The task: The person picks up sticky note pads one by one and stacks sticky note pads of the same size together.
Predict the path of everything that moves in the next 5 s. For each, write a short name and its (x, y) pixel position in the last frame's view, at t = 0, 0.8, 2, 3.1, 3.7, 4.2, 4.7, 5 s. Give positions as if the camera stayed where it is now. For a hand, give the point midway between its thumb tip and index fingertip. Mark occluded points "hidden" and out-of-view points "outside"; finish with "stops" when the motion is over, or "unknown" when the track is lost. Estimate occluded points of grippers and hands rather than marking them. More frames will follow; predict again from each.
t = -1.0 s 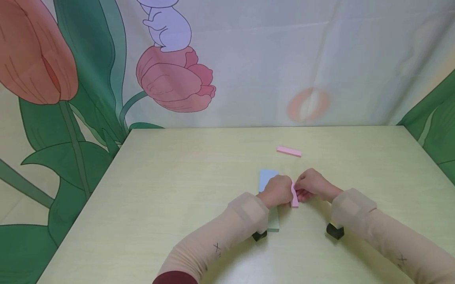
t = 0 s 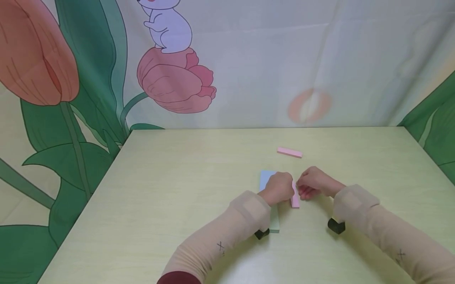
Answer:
left hand: (276, 186) (276, 185) (274, 165) (274, 165) (275, 164) (273, 164) (275, 167) (276, 168)
right hand: (285, 182) (283, 181) (288, 150) (278, 152) (282, 150) (281, 154) (280, 159) (280, 160)

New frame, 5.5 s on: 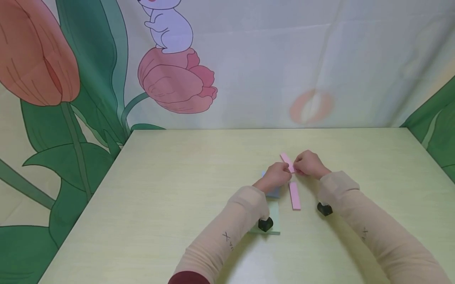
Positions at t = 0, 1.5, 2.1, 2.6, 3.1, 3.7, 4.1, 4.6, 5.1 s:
narrow pink sticky note pad: (288, 163) (292, 168) (294, 169) (298, 173) (300, 175) (302, 177) stops

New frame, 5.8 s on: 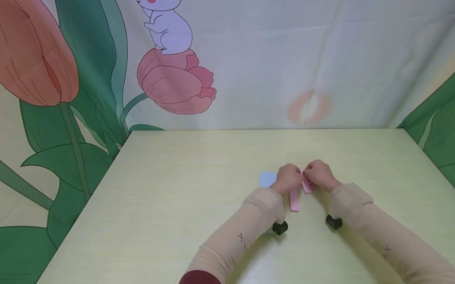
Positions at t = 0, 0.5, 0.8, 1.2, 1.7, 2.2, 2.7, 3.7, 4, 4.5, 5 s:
narrow pink sticky note pad: (306, 183) (308, 186) (309, 188) (309, 190) (309, 192) (310, 195) stops
left hand: (285, 175) (287, 177) (288, 178) (287, 180) (287, 183) (289, 185) (289, 188) (291, 194) (286, 189) (275, 187) (273, 188)
right hand: (292, 171) (294, 173) (295, 174) (294, 176) (294, 178) (295, 181) (295, 183) (294, 186) (294, 187) (295, 191) (295, 192)

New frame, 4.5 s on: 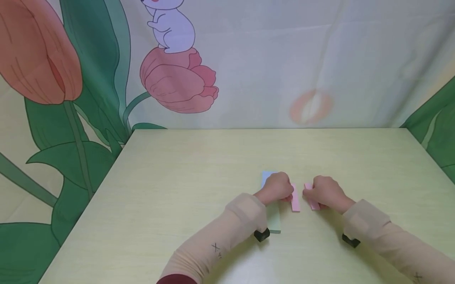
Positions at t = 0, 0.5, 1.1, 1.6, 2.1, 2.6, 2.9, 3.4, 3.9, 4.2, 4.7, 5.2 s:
narrow pink sticky note pad: (312, 197) (312, 197) (304, 196) (298, 196) stops
right hand: (297, 190) (297, 191) (290, 186) (283, 186) (282, 187) (286, 187) (286, 188) (285, 189) (284, 188) (284, 188) (286, 193) (286, 193)

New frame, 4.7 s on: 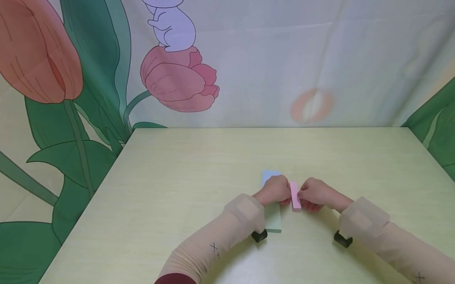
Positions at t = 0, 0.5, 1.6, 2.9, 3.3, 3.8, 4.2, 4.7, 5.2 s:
left hand: (276, 192) (275, 192) (279, 202) (280, 201) (279, 201) (280, 199) (277, 202) (272, 192) (275, 191)
right hand: (286, 192) (287, 192) (281, 175) (279, 175) (279, 176) (279, 176) (287, 173) (288, 182) (285, 182)

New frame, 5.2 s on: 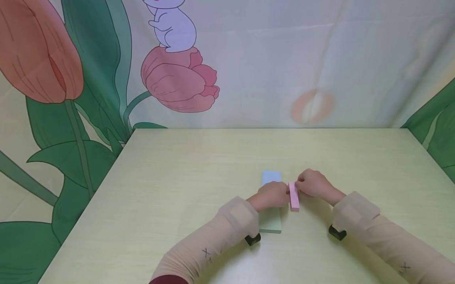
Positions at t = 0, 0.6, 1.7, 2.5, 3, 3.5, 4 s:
left hand: (275, 191) (278, 193) (266, 184) (243, 190) (240, 195) (240, 196) (240, 201)
right hand: (285, 182) (286, 185) (286, 181) (273, 188) (266, 194) (264, 195) (266, 199)

